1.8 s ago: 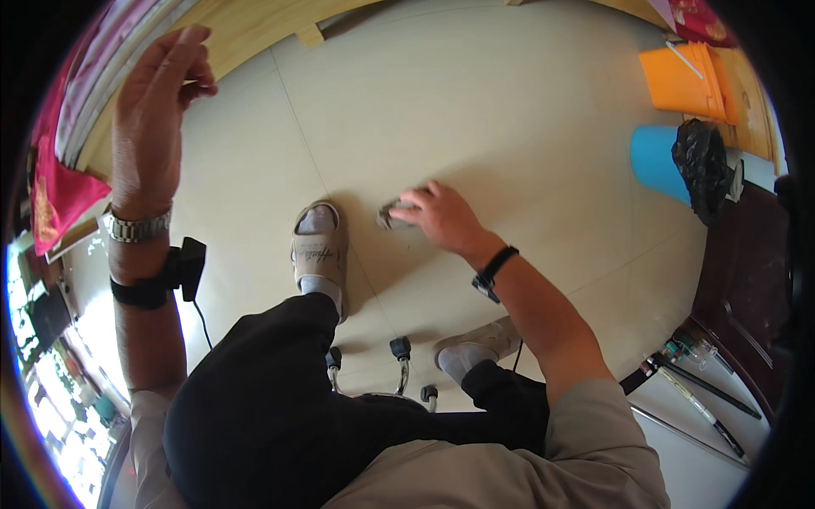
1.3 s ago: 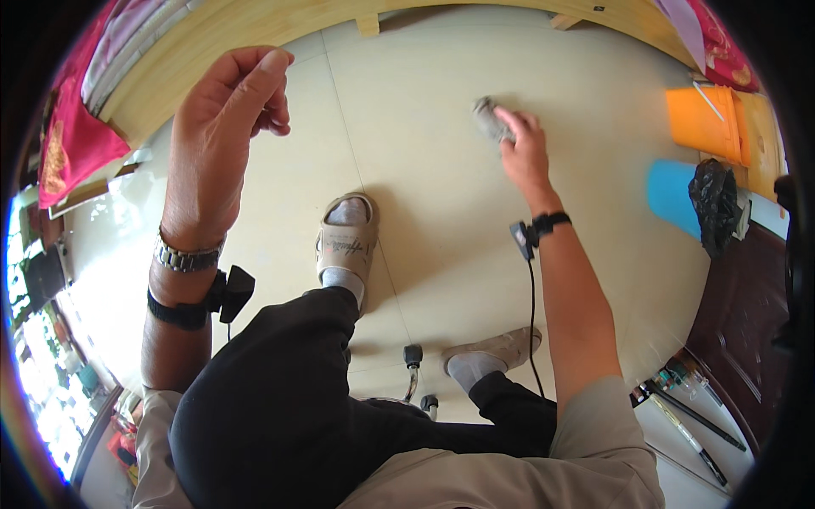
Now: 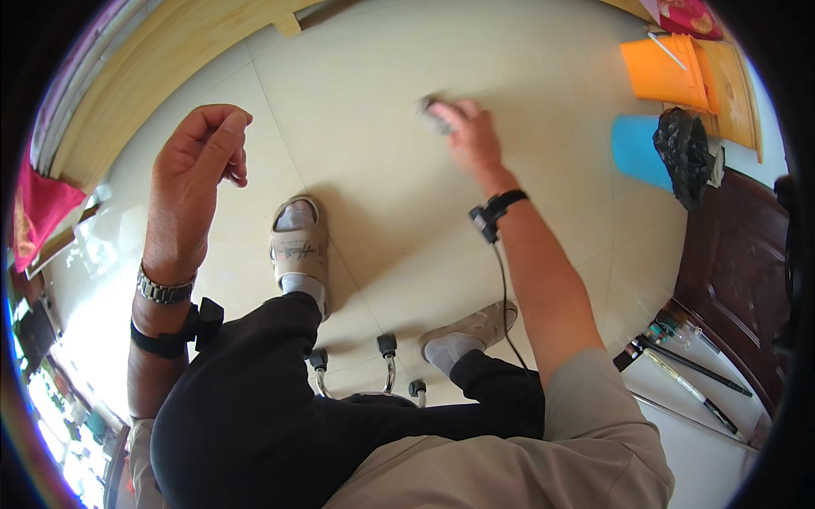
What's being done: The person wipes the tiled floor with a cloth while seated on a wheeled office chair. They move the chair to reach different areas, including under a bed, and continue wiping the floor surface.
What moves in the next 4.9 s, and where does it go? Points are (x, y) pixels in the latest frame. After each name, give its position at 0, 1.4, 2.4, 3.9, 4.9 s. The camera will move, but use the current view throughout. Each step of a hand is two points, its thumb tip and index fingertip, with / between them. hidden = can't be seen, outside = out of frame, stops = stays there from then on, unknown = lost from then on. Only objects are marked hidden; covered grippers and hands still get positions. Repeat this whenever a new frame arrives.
gray-brown cleaning cloth: (437, 115) (383, 221) (390, 230) (466, 147) (480, 183)
left hand: (235, 120)/(249, 123) (158, 117)/(180, 114) (135, 173)/(161, 149) (269, 107)/(286, 108) (367, 135)/(371, 138)
right hand: (453, 133)/(433, 112) (412, 214)/(384, 213) (402, 216)/(382, 223) (481, 163)/(460, 140) (491, 206)/(489, 177)

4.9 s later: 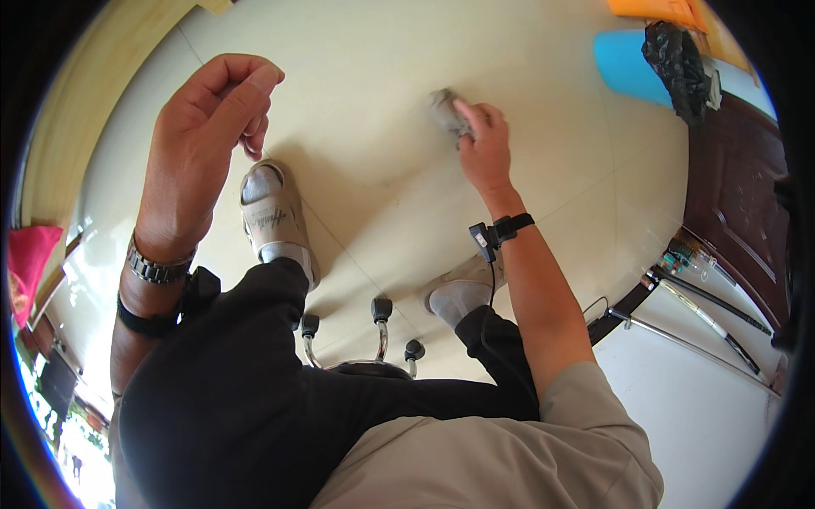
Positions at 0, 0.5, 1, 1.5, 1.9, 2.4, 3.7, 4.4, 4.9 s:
gray-brown cleaning cloth: (450, 113) (569, 187) (468, 134) (550, 196) (449, 171) (556, 216) (554, 212) (472, 206) (519, 258)
left hand: (264, 79)/(278, 82) (259, 94)/(271, 98) (273, 99)/(284, 103) (262, 107)/(274, 112) (275, 102)/(285, 110) (270, 116)/(277, 120) (275, 119)/(280, 126) (333, 98)/(337, 106) (308, 107)/(314, 114)
right hand: (467, 137)/(458, 104) (570, 189)/(579, 173) (472, 163)/(468, 130) (538, 208)/(551, 190) (430, 196)/(440, 167) (556, 222)/(562, 212) (549, 215)/(559, 204) (448, 211)/(466, 184) (503, 262)/(525, 249)

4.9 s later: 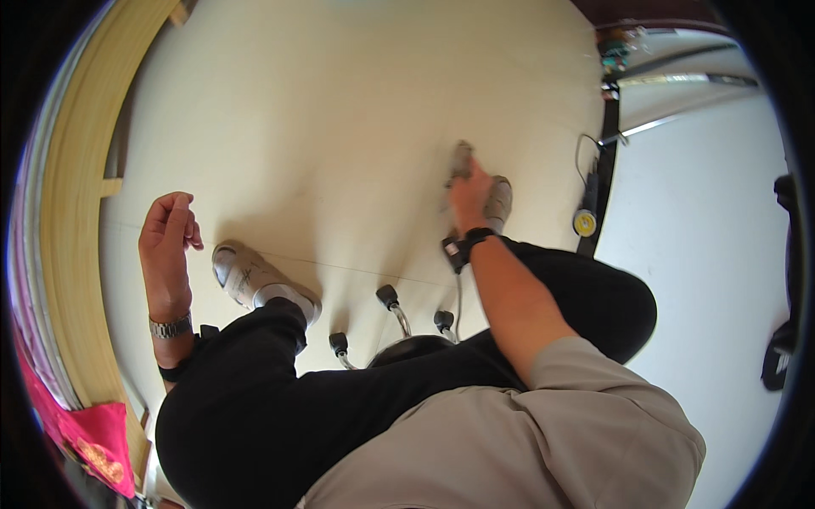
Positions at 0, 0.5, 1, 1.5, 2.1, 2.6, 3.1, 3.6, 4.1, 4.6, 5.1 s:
gray-brown cleaning cloth: (460, 163) (325, 124) (362, 122) (362, 122) (362, 122) (362, 122) (343, 112) (370, 117) (397, 98) (472, 52) outside
blue trash bin with black liner: outside outside outside outside outside (178, 62) (168, 89) stops
left hand: (181, 199)/(191, 200) (198, 197)/(207, 198) (200, 209)/(205, 210) (199, 210)/(203, 213) (210, 198)/(214, 202) (205, 205)/(211, 208) (202, 209)/(208, 212) (218, 200)/(224, 203) (206, 219)/(212, 222) (173, 268)/(180, 272) (171, 268)/(177, 272)
right hand: (460, 178)/(467, 153) (354, 148)/(334, 123) (386, 67)/(392, 42) outside outside (203, 135)/(183, 105) (344, 136)/(337, 103) (371, 101)/(361, 98) (407, 81)/(397, 80) (467, 53)/(478, 52) (420, 2)/outside

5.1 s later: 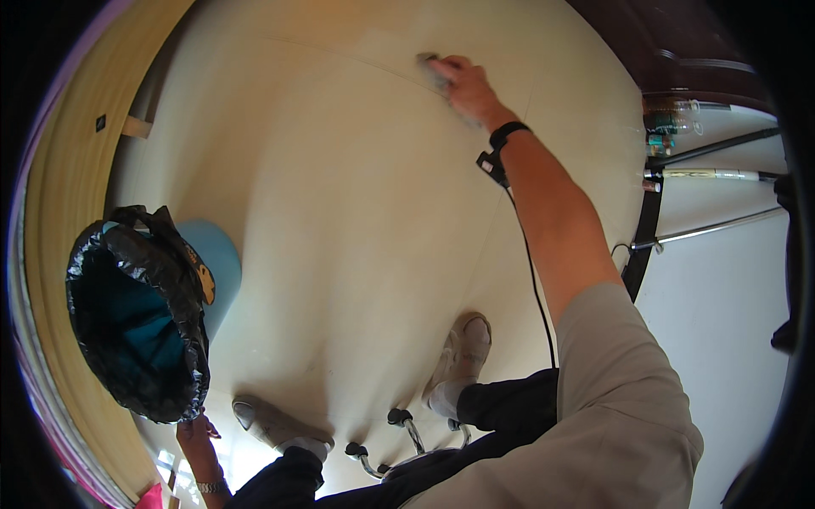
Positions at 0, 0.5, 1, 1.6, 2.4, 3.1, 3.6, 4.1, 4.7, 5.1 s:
gray-brown cleaning cloth: (436, 74) (327, 288) (342, 304) (409, 291) (409, 291) (409, 291) (392, 298) (437, 227) (277, 182) (334, 334)
left hand: (196, 408)/(202, 409) (204, 393)/(210, 393) (237, 403)/(245, 410) (248, 400)/(250, 400) (256, 407)/(254, 403) (257, 406)/(254, 404) (258, 404)/(255, 402) (259, 406)/(256, 401) (263, 411)/(258, 405) (262, 404)/(255, 397)
right hand: (449, 85)/(429, 63) (357, 297)/(330, 286) (365, 299)/(345, 280) (435, 149)/(439, 145) (437, 145)/(444, 148) (438, 142)/(446, 142) (397, 296)/(386, 263) (451, 193)/(459, 172) (314, 187)/(272, 186) (362, 337)/(327, 340)

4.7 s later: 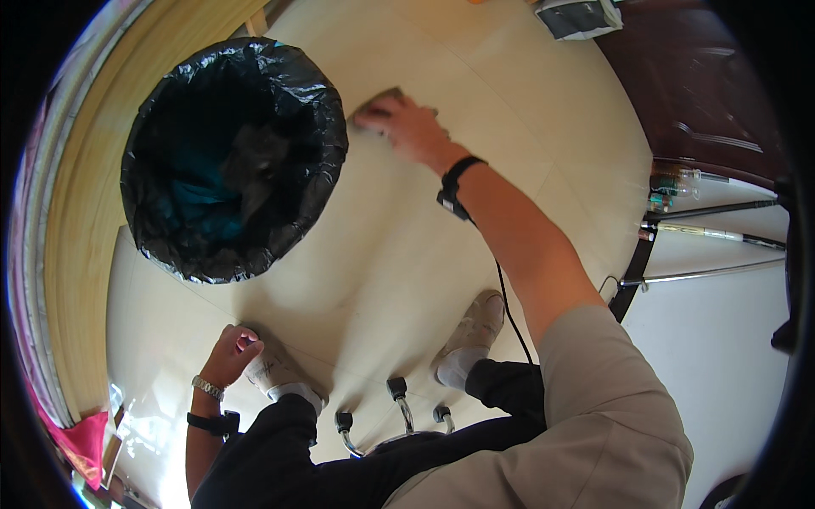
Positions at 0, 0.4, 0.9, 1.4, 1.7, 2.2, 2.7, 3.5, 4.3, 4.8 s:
gray-brown cleaning cloth: (377, 112) (379, 268) (512, 213) (362, 250) (456, 226) (481, 223) (381, 285) (283, 313) (257, 319) (260, 327)
left hand: (259, 347)/(253, 340) (261, 338)/(252, 330) (266, 357)/(255, 323) (268, 351)/(258, 320) (268, 349)/(258, 320) (268, 348)/(257, 319) (304, 315)/(296, 277) (285, 279)/(298, 264) (240, 295)/(247, 276) (234, 316)/(242, 296)
right hand: (395, 133)/(359, 118) (393, 285)/(360, 279) (524, 195)/(525, 171) (387, 264)/(353, 246) (468, 216)/(451, 187) (489, 208)/(488, 184) (405, 260)/(383, 237) (306, 299)/(315, 260) (457, 228)/(452, 209) (348, 288)/(344, 249)

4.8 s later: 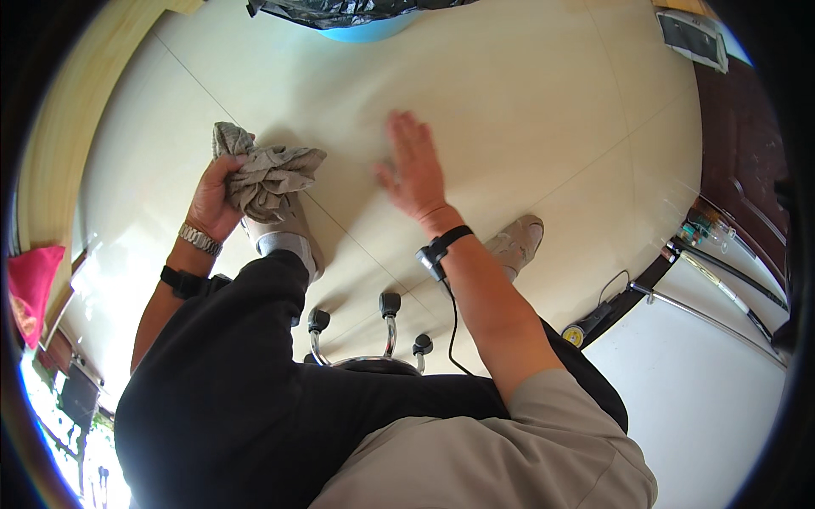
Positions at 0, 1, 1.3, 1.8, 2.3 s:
left hand: (239, 157)/(257, 140) (255, 155)/(272, 141) (257, 156)/(272, 142) (261, 156)/(274, 147) (264, 164)/(272, 151)
right hand: (380, 166)/(394, 120) (428, 179)/(423, 137) (412, 204)/(395, 177) (446, 142)/(442, 138) outside

